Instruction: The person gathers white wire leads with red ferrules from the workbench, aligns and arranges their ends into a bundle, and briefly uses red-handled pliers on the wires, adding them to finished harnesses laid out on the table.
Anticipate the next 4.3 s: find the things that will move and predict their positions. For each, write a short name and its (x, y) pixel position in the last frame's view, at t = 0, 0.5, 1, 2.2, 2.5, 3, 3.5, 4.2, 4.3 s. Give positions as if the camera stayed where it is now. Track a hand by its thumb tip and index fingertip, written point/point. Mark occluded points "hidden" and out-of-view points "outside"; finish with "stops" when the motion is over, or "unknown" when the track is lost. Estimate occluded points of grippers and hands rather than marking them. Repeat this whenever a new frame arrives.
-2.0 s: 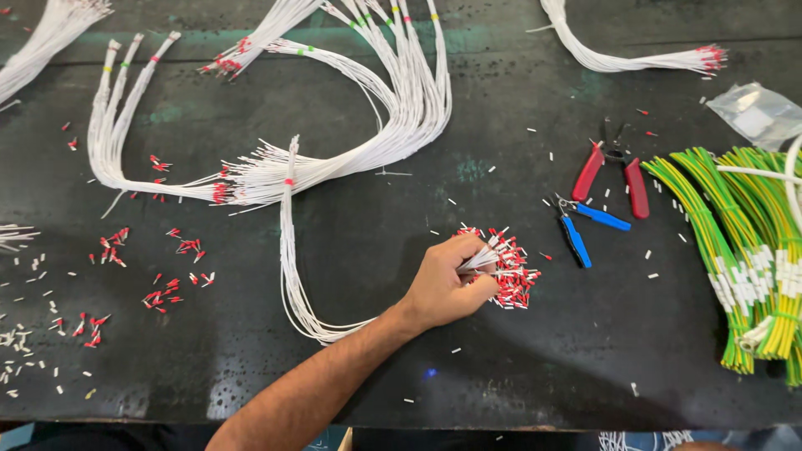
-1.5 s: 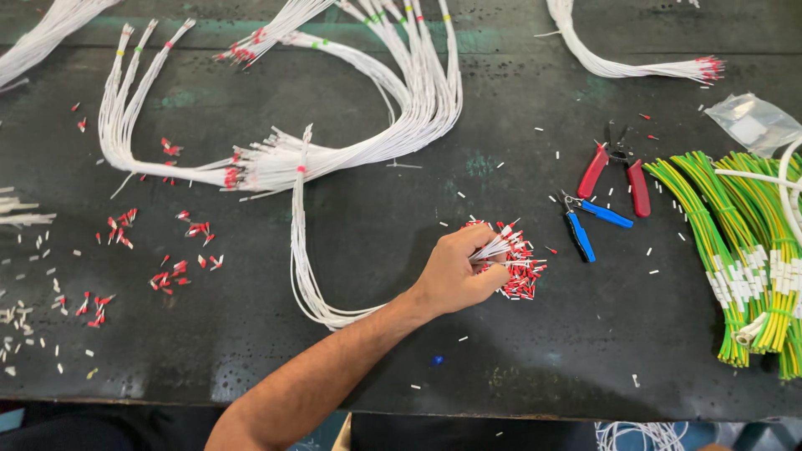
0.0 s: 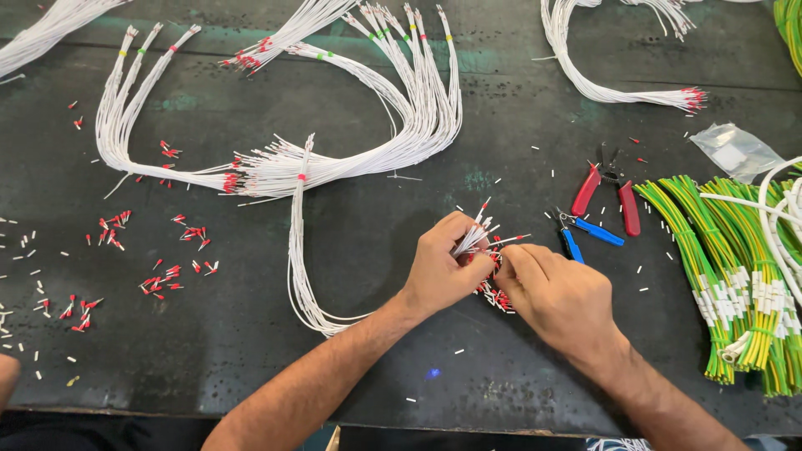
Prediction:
left hand: (484, 256)/(477, 249) (489, 247)/(493, 238) (468, 222)/(465, 222) (475, 240)/(476, 243) (476, 236)/(480, 235) (487, 246)/(484, 248) stops
right hand: (503, 268)/(509, 256) (529, 243)/(531, 241) (546, 251)/(552, 237) (509, 253)/(521, 244) (519, 240)/(515, 224) (525, 234)/(517, 226) (522, 239)/(515, 230) (524, 239)/(520, 229) (524, 239)/(521, 230)

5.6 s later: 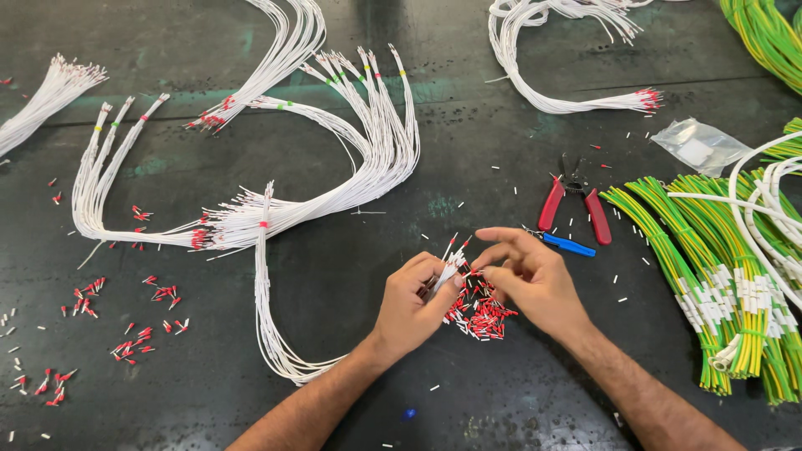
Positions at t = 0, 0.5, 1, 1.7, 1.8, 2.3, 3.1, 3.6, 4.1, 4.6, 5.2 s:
white wire bundle with red tape band: (288, 366) (288, 365) (289, 364) (293, 366) (294, 365) (300, 363) (301, 362) (304, 363) (315, 356) (312, 355) (308, 356)
left hand: (457, 281)/(456, 283) (456, 286)/(459, 289) (459, 287)/(461, 292) (446, 275)/(455, 272) (449, 277)/(457, 270) (454, 281)/(461, 264) (467, 302)/(474, 300) (447, 273)/(458, 268) (454, 291)/(464, 274) (453, 282)/(459, 265) (445, 279)/(451, 267)
right hand: (488, 269)/(482, 243) (484, 264)/(480, 256) (480, 263)/(474, 259) (462, 291)/(458, 277) (464, 287)/(459, 277) (472, 273)/(466, 274) (471, 273)/(460, 273) (473, 272)/(462, 261) (474, 272)/(473, 264) (483, 264)/(480, 257) (494, 270)/(502, 265)

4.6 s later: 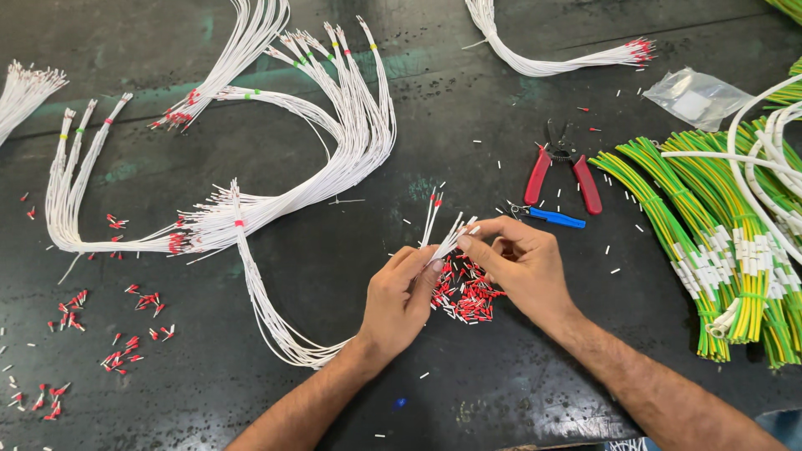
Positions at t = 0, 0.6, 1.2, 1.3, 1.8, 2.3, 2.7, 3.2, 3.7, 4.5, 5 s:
left hand: (436, 266)/(442, 248) (429, 264)/(434, 250) (416, 254)/(421, 241) (423, 259)/(428, 246) (434, 264)/(441, 255) (438, 276)/(451, 263) (426, 263)/(433, 253) (435, 278)/(444, 264) (429, 275)/(442, 259) (427, 274)/(437, 255) (438, 285)/(446, 259)
right hand: (467, 245)/(464, 238) (478, 251)/(486, 244) (514, 219)/(517, 189) (488, 239)/(486, 211) (481, 256)/(480, 243) (497, 251)/(505, 244) (535, 207)/(539, 185) (482, 261)/(473, 235) (544, 203)/(542, 192) (481, 288)/(474, 266) (502, 248)/(507, 241)

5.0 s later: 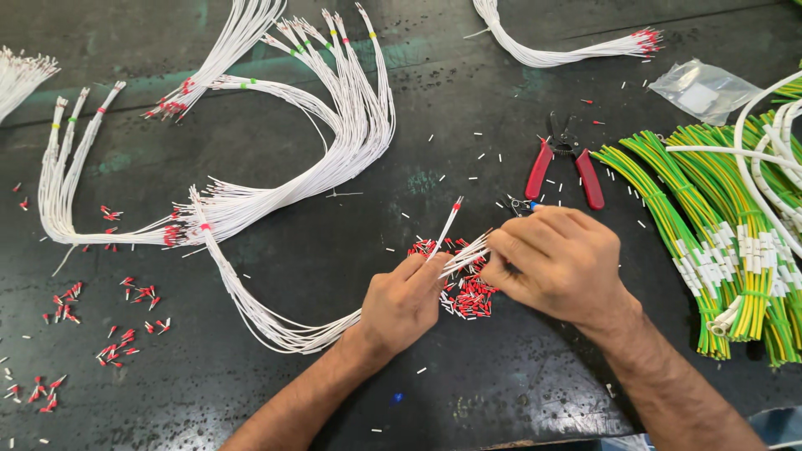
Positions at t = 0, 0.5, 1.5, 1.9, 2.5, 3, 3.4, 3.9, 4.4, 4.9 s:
white wire bundle with red tape band: (291, 337) (287, 339) (283, 341) (285, 341) (278, 344) (277, 344) (272, 343) (267, 343) (273, 342) (266, 341)
left hand: (438, 279)/(446, 253) (431, 279)/(439, 256) (419, 269)/(432, 241) (432, 281)/(440, 254) (407, 259)/(416, 235) (403, 246)/(408, 231) (384, 238)/(392, 237) (402, 246)/(404, 237) (395, 245)/(400, 248) (383, 235)/(391, 242)
right hand: (503, 243)/(508, 236) (541, 215)/(544, 212) (478, 256)/(478, 241) (495, 249)/(498, 246) (538, 266)/(513, 224) (528, 241)/(516, 221) (561, 183)/(561, 177) (507, 223)/(493, 198) (507, 224)/(513, 218) (543, 194)/(549, 177)

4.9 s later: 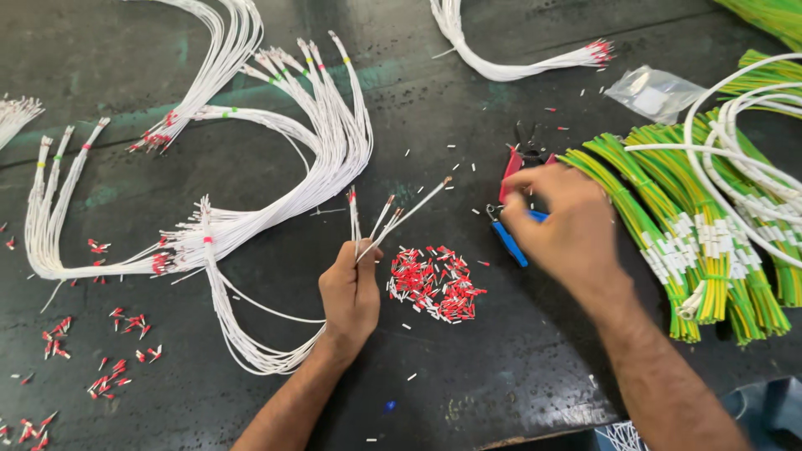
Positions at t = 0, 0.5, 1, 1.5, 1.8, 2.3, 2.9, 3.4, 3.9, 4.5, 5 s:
white wire bundle with red tape band: (258, 358) (272, 359) (277, 359) stops
left hand: (368, 247)/(376, 254) (407, 270)/(407, 266) (430, 279)/(424, 272) (410, 264)/(413, 266) (409, 266)/(411, 269) (421, 274)/(426, 274) (404, 266)/(407, 268) (407, 269)/(406, 258) (408, 278)/(407, 269) stops
right hand: (513, 197)/(517, 181) (497, 213)/(489, 191) (458, 251)/(455, 239) (467, 237)/(466, 228) (465, 241)/(461, 233) (444, 261)/(450, 245) (455, 285)/(444, 264) (447, 266)/(440, 252) (457, 245)/(453, 224) (462, 241)/(455, 228) (463, 243)/(456, 233)

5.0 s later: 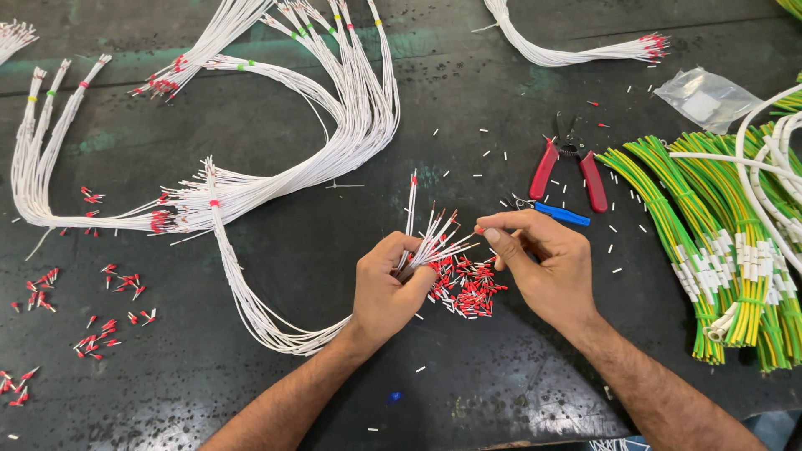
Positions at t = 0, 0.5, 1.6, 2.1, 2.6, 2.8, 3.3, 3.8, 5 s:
small red ferrule: (479, 229) (480, 229) (480, 229) (476, 236) (471, 240) (472, 239) (468, 246) hidden hidden
left hand: (429, 264)/(430, 255) (429, 263)/(430, 256) (429, 264)/(429, 255) (427, 264)/(429, 255) (438, 255)/(434, 255) (439, 255)/(439, 254) (441, 256)/(444, 243) (442, 263)/(446, 245) (440, 265)/(443, 260)
right hand: (491, 235)/(484, 223) (491, 233)/(486, 222) (490, 231)/(486, 222) (491, 230)/(479, 226) (485, 237)/(476, 232) (484, 239)/(479, 233) (476, 249)/(471, 238) (468, 256)/(465, 244) (463, 260)/(463, 246)

